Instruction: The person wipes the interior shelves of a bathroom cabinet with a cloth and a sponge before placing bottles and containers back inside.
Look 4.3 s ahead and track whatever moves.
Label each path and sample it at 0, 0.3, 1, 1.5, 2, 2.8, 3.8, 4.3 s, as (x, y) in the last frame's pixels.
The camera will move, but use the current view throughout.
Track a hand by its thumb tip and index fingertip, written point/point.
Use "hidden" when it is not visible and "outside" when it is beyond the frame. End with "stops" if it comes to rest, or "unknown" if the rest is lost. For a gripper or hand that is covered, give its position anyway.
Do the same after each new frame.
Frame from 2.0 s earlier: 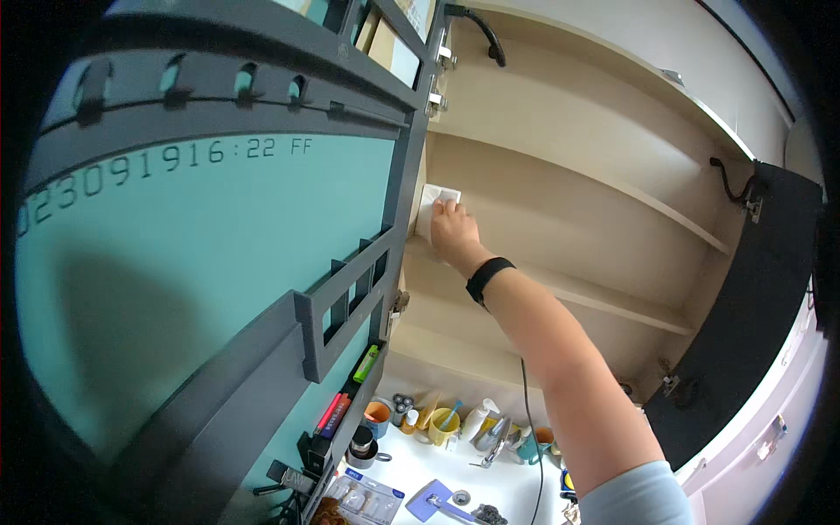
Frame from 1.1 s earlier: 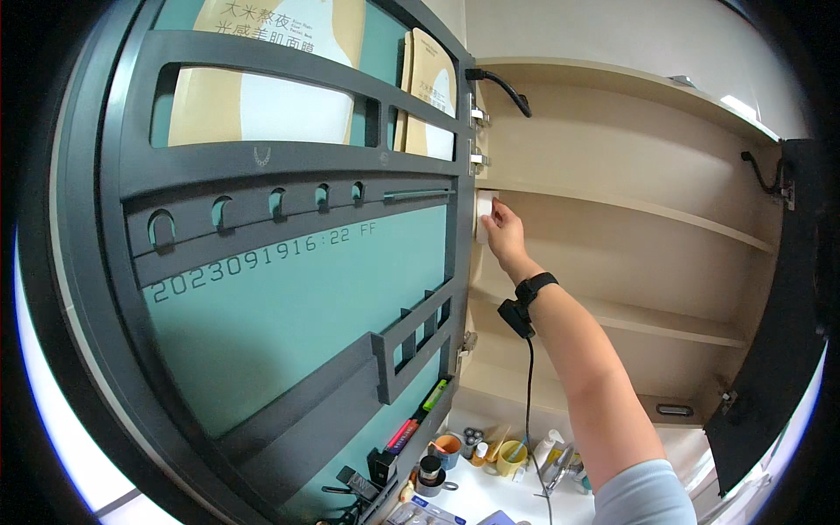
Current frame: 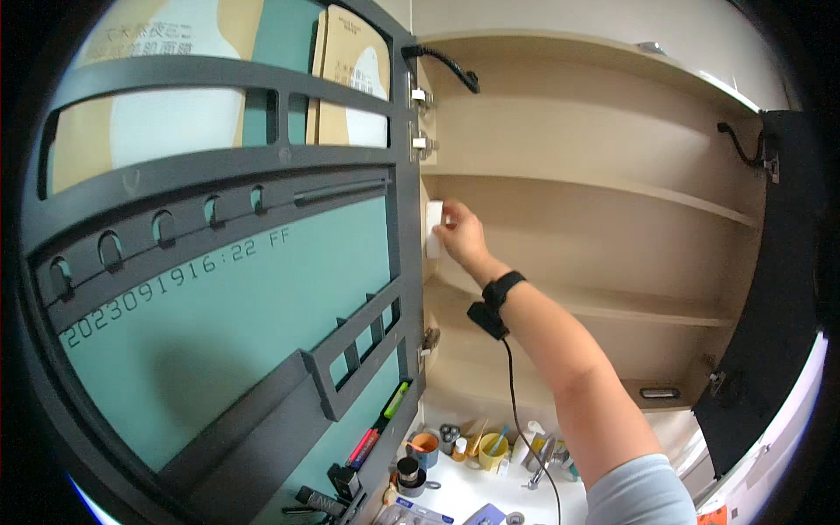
white sponge block: (434, 227) (429, 251) (430, 243) (438, 209) (437, 184) (647, 204) (662, 207) (715, 247)
right hand: (441, 220)/(442, 199) (434, 252)/(436, 235) (427, 252)/(432, 233) (451, 192)/(449, 194) (460, 180)/(448, 170) (663, 202)/(654, 193) (678, 206)/(668, 194) (729, 248)/(719, 240)

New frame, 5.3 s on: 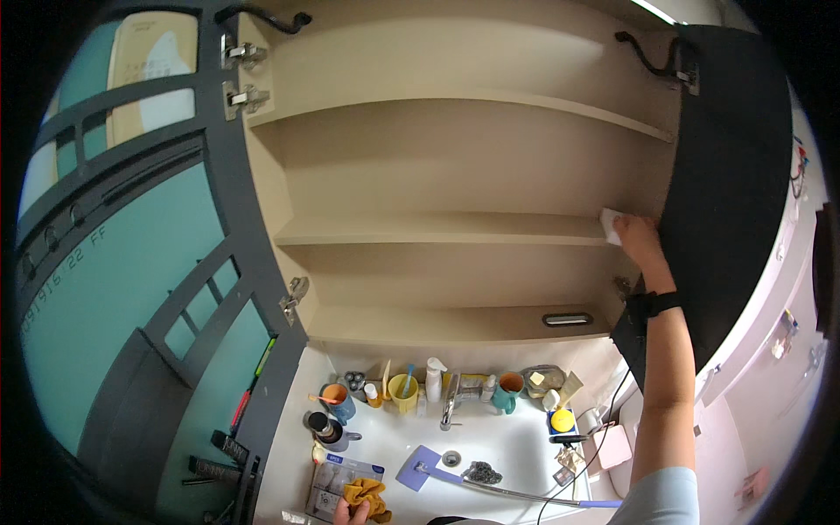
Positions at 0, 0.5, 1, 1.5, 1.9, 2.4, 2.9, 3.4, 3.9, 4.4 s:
white sponge block: (613, 224) (605, 221) (320, 214) (341, 224) (596, 222) (635, 238) (491, 224) (315, 240) (354, 226) (636, 242)
mustard yellow cloth: (366, 499) (354, 505) (334, 494) (333, 483) (353, 491) (359, 499) (348, 498) (320, 510) (314, 502) (333, 497)
left hand: (367, 519)/(368, 503) (357, 512)/(353, 501) (336, 495)/(343, 484) (331, 503)/(334, 491) (351, 516)/(352, 502) (353, 523)/(355, 508) (351, 502)/(357, 491) (316, 511)/(318, 502) (316, 501)/(324, 491) (337, 506)/(340, 497)
right hand: (620, 216)/(623, 219) (610, 214)/(615, 217) (325, 222)/(328, 220) (335, 245)/(353, 225) (589, 245)/(600, 218) (623, 253)/(643, 234) (482, 255)/(491, 226) (323, 268)/(308, 243) (371, 258)/(354, 228) (623, 251)/(644, 236)

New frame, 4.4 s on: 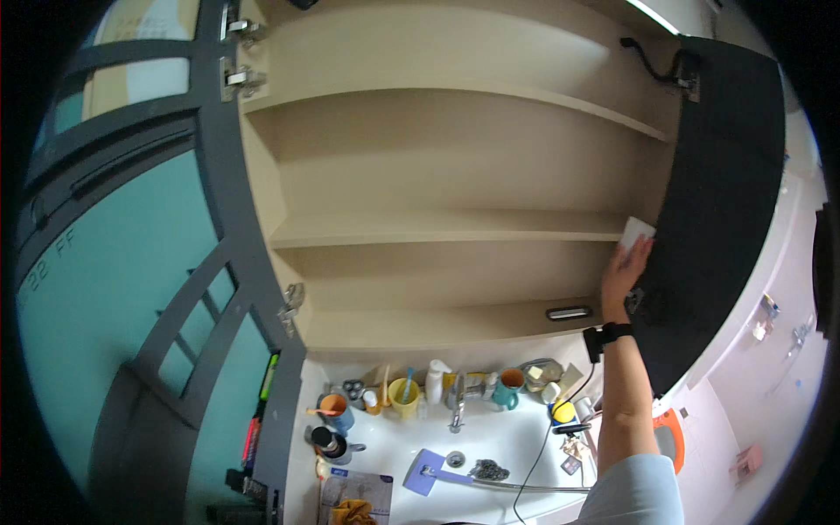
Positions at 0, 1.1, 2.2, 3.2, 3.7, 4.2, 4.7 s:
white sponge block: (635, 236) (299, 240) (332, 246) (589, 246) (364, 248) (303, 268) (294, 259)
mustard yellow cloth: (352, 513) outside outside outside outside stops
left hand: (357, 523)/(359, 513) outside/(327, 519) outside outside/(374, 521) outside outside outside
right hand: (623, 244)/(643, 230) (320, 264)/(301, 241) (347, 229)/(334, 217) (607, 234)/(597, 219) (385, 226)/(372, 219) (317, 239)/(314, 240) (295, 266)/(298, 246)

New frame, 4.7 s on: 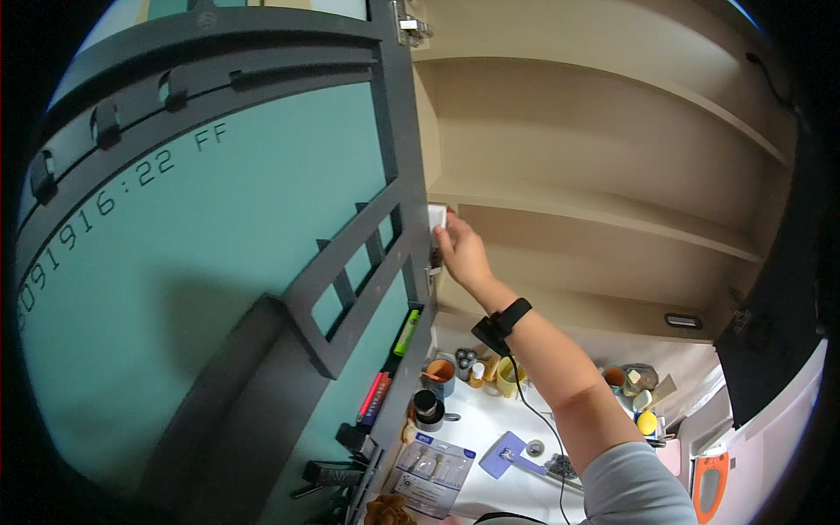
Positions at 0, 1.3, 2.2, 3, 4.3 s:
white sponge block: (437, 220) (449, 266) (460, 222) (574, 239) (589, 248)
mustard yellow cloth: (388, 512) (390, 515) (392, 513) (426, 502) (438, 500)
left hand: (392, 514)/(395, 502) (388, 512)/(393, 501) (384, 510)/(389, 502) (425, 500)/(431, 491) (438, 500)/(443, 490)
right hand: (438, 228)/(442, 209) (442, 287)/(452, 263) (482, 238)/(467, 217) (592, 253)/(582, 231) (599, 276)/(592, 248)

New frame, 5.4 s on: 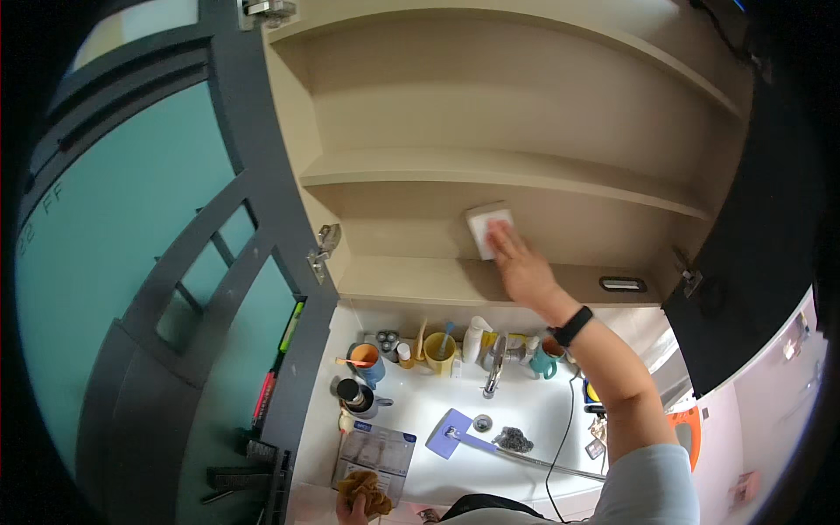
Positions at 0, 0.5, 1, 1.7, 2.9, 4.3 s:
white sponge block: (490, 230) (641, 242) (626, 257) (453, 246) (403, 257) (582, 273)
mustard yellow cloth: (364, 492) (388, 487) (376, 487) (367, 487) (357, 497) (385, 491)
left hand: (360, 492)/(364, 483) (374, 486)/(379, 478) (373, 489)/(380, 481) (368, 488)/(369, 475) (359, 499)/(353, 485) (381, 492)/(384, 482)
right hand: (505, 259)/(493, 235) (630, 256)/(643, 239) (616, 265)/(616, 266) (465, 249)/(465, 243) (408, 261)/(419, 239) (572, 295)/(572, 272)

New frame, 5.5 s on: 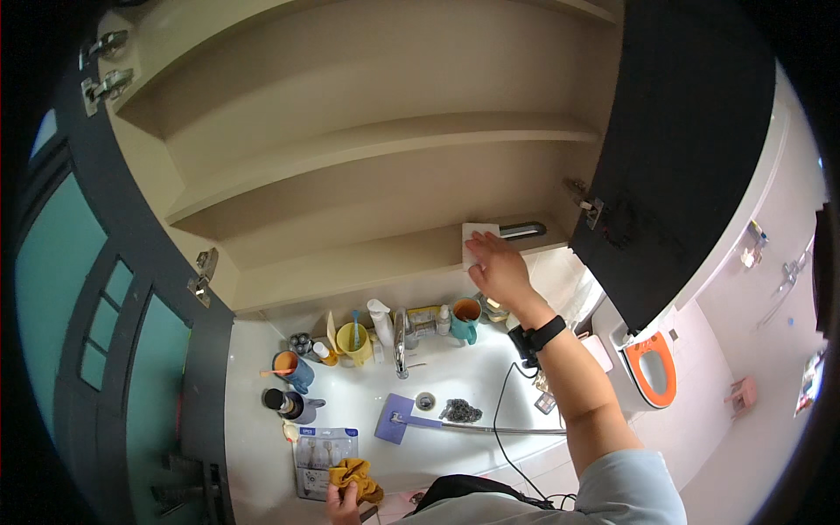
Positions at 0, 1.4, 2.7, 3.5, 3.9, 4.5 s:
white sponge block: (479, 241) (490, 266) (368, 284) (476, 315) (393, 335) (266, 312)
mustard yellow cloth: (356, 480) (349, 484) (317, 499) (346, 490) (348, 493) (309, 521)
left hand: (354, 487)/(348, 474) (349, 491)/(339, 476) (314, 499)/(305, 490) (344, 491)/(339, 484) (348, 495)/(342, 487) (305, 521)/(307, 509)
right hand: (478, 262)/(473, 240) (477, 260)/(504, 266) (389, 263)/(385, 274) (493, 307)/(481, 298) (419, 316)/(397, 323) (262, 316)/(261, 298)

